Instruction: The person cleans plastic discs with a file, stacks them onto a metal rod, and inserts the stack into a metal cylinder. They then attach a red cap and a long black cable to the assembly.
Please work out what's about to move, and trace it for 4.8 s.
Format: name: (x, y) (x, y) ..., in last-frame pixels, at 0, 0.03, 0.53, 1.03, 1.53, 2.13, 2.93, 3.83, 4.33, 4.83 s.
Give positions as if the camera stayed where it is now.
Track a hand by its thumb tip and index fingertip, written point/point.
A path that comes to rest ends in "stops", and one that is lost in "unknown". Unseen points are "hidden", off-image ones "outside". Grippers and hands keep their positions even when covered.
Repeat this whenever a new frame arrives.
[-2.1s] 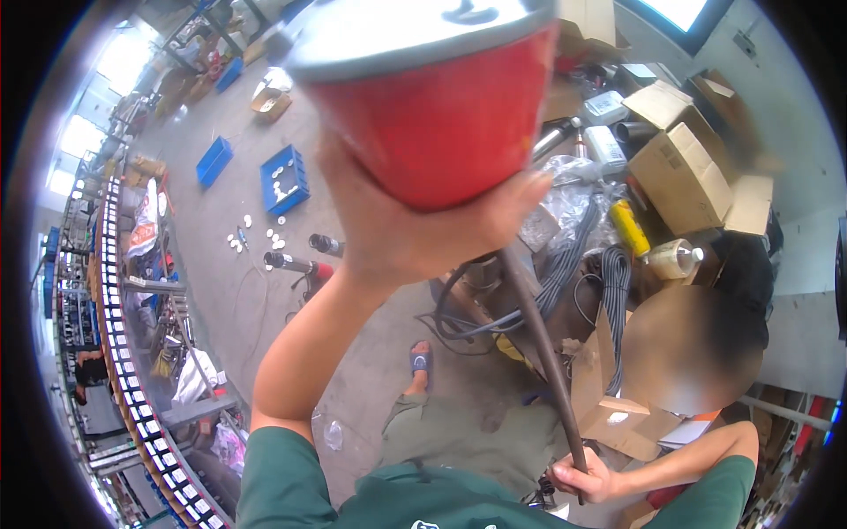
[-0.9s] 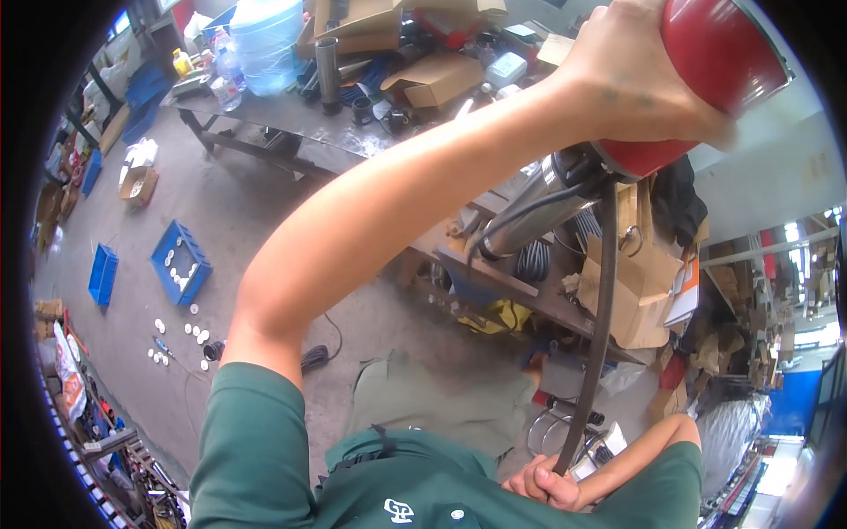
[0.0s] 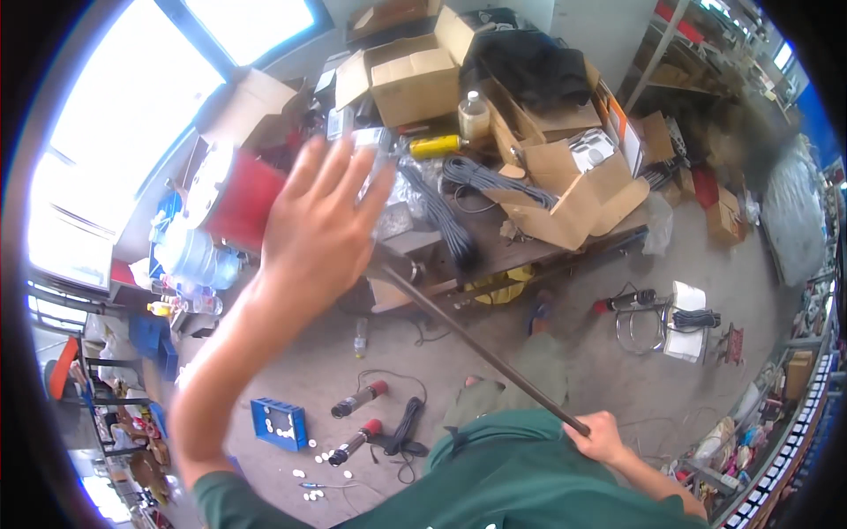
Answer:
steel cylinder with red cap: (311, 231) (319, 236) (311, 271) (297, 310) (360, 358) (376, 382) (397, 337) (487, 427) (474, 426) (503, 414)
long dark metal rod: (476, 346) (491, 350) (516, 257) (498, 255) (498, 255) (498, 255) (498, 255) (498, 255) (532, 316) (767, 419)
left hand: (370, 231)/(382, 162) (345, 250)/(348, 185) (297, 309)/(288, 276) (263, 376)/(244, 336) (401, 422)/(413, 384) (416, 447)/(441, 400) (389, 377)/(476, 359) (507, 423)/(489, 411) (498, 417)/(482, 406) (527, 407)/(517, 396)
right hand: (562, 427)/(575, 436) (568, 424)/(579, 432) (539, 313)/(548, 325) (428, 345)/(444, 298) (443, 410)/(439, 400) (462, 425)/(454, 412) (382, 351)/(375, 334) (492, 375)/(491, 335) (575, 362)/(583, 366) (713, 457)/(691, 434)

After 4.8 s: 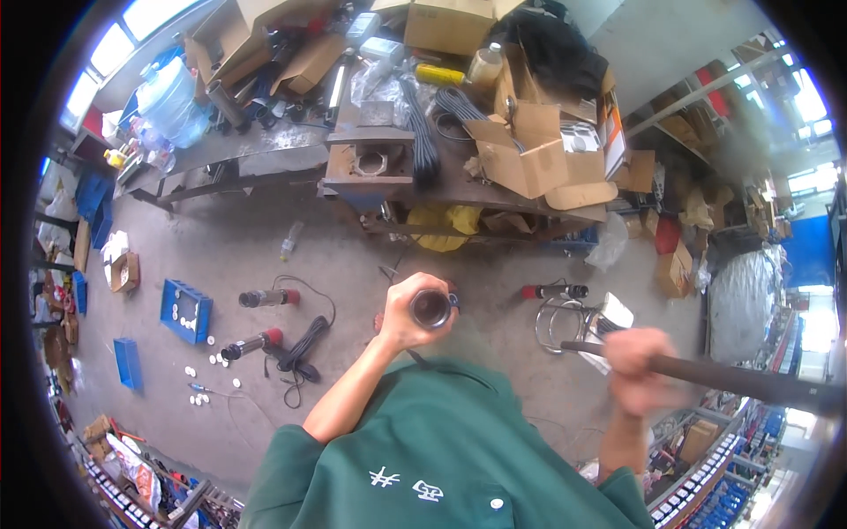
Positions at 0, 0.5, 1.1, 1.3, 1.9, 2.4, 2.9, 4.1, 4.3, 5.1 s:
steel cylinder with red cap: (426, 311) (451, 311) (458, 306) (451, 305) (443, 306) (448, 299) (459, 299) (431, 305) (403, 311) (462, 355)
long dark metal rod: (715, 377) (634, 400) (642, 410) (643, 397) (660, 344) (675, 303) (672, 364) (457, 167) stops
coiled black cable: (421, 136) (421, 136) (421, 136) (421, 136) (421, 136) (421, 136) (421, 136) (421, 136) (425, 123) (618, 313)
left hand: (452, 312)/(446, 293) (471, 323)/(466, 300) (486, 326)/(485, 297) (484, 325)/(482, 298) (493, 318)/(488, 294) (501, 319)/(498, 294) (497, 315)/(495, 289) (419, 320)/(400, 300) (423, 325)/(405, 304) (481, 382)/(494, 365)
right hand: (661, 389)/(629, 375) (713, 447)/(629, 411) (652, 438)/(578, 392) (633, 412)/(564, 372) (671, 362)/(584, 345) (678, 321)/(597, 322) (648, 363)/(575, 346) (445, 190)/(438, 197) (403, 171)/(430, 158) (555, 351)/(580, 321)

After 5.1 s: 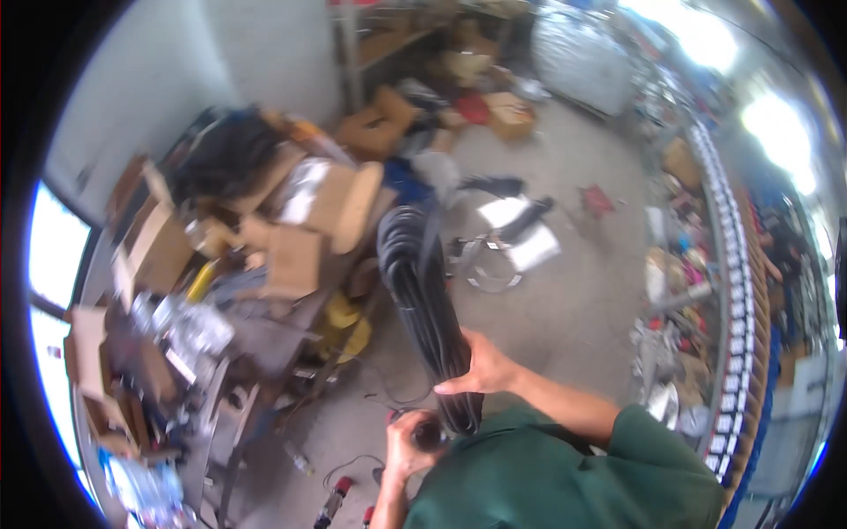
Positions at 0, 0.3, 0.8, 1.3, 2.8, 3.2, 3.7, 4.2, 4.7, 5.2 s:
steel cylinder with red cap: (421, 430) (453, 394) (489, 314) (496, 289) (473, 286) stops
coiled black cable: (426, 315) (569, 281) (540, 242) stops
coiled black cable: (365, 519) (365, 519) (365, 519) (365, 519) (365, 519) (365, 519) (365, 519) outside outside (388, 489)
left hand: (442, 441)/(434, 423) (483, 382)/(478, 365) (511, 306)/(507, 293) (521, 284)/(515, 271) (463, 472)/(463, 475) (430, 511)/(433, 501) (412, 528)/(412, 526) (373, 528)/(386, 527) (374, 522)/(384, 522) outside
right hand: (438, 385)/(430, 337) (560, 285)/(559, 286) (539, 246)/(543, 253) (516, 279)/(519, 269) (474, 455)/(471, 447) (427, 500)/(423, 494) (429, 492)/(429, 485) (392, 520)/(392, 516) (392, 490)/(385, 482) (394, 484)/(383, 487)

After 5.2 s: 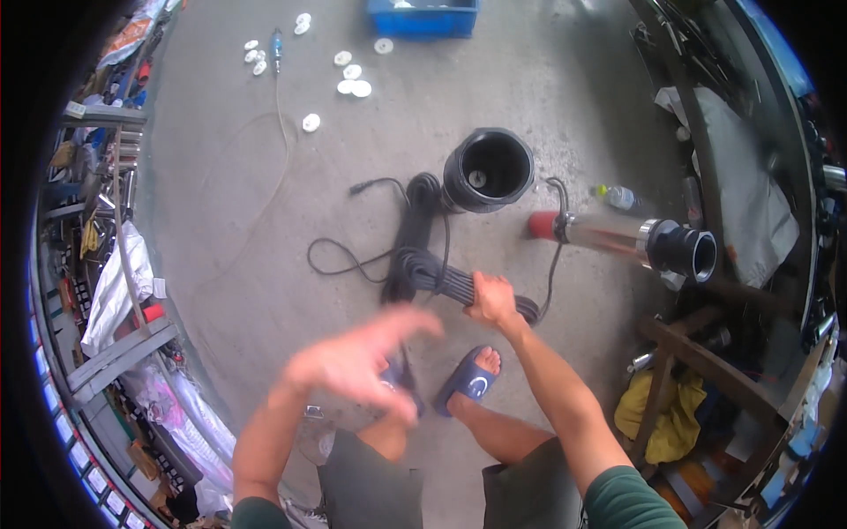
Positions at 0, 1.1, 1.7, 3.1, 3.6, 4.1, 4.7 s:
steel cylinder with red cap: (479, 175) (385, 247) hidden hidden hidden hidden hidden
coiled black cable: (413, 238) (414, 255) outside (765, 509) stops
coiled black cable: (466, 287) (585, 306) stops
left hand: (425, 409)/(433, 352) (401, 258)/(392, 228) unknown
right hand: (469, 310)/(478, 285) (400, 296)/(424, 284) outside unknown

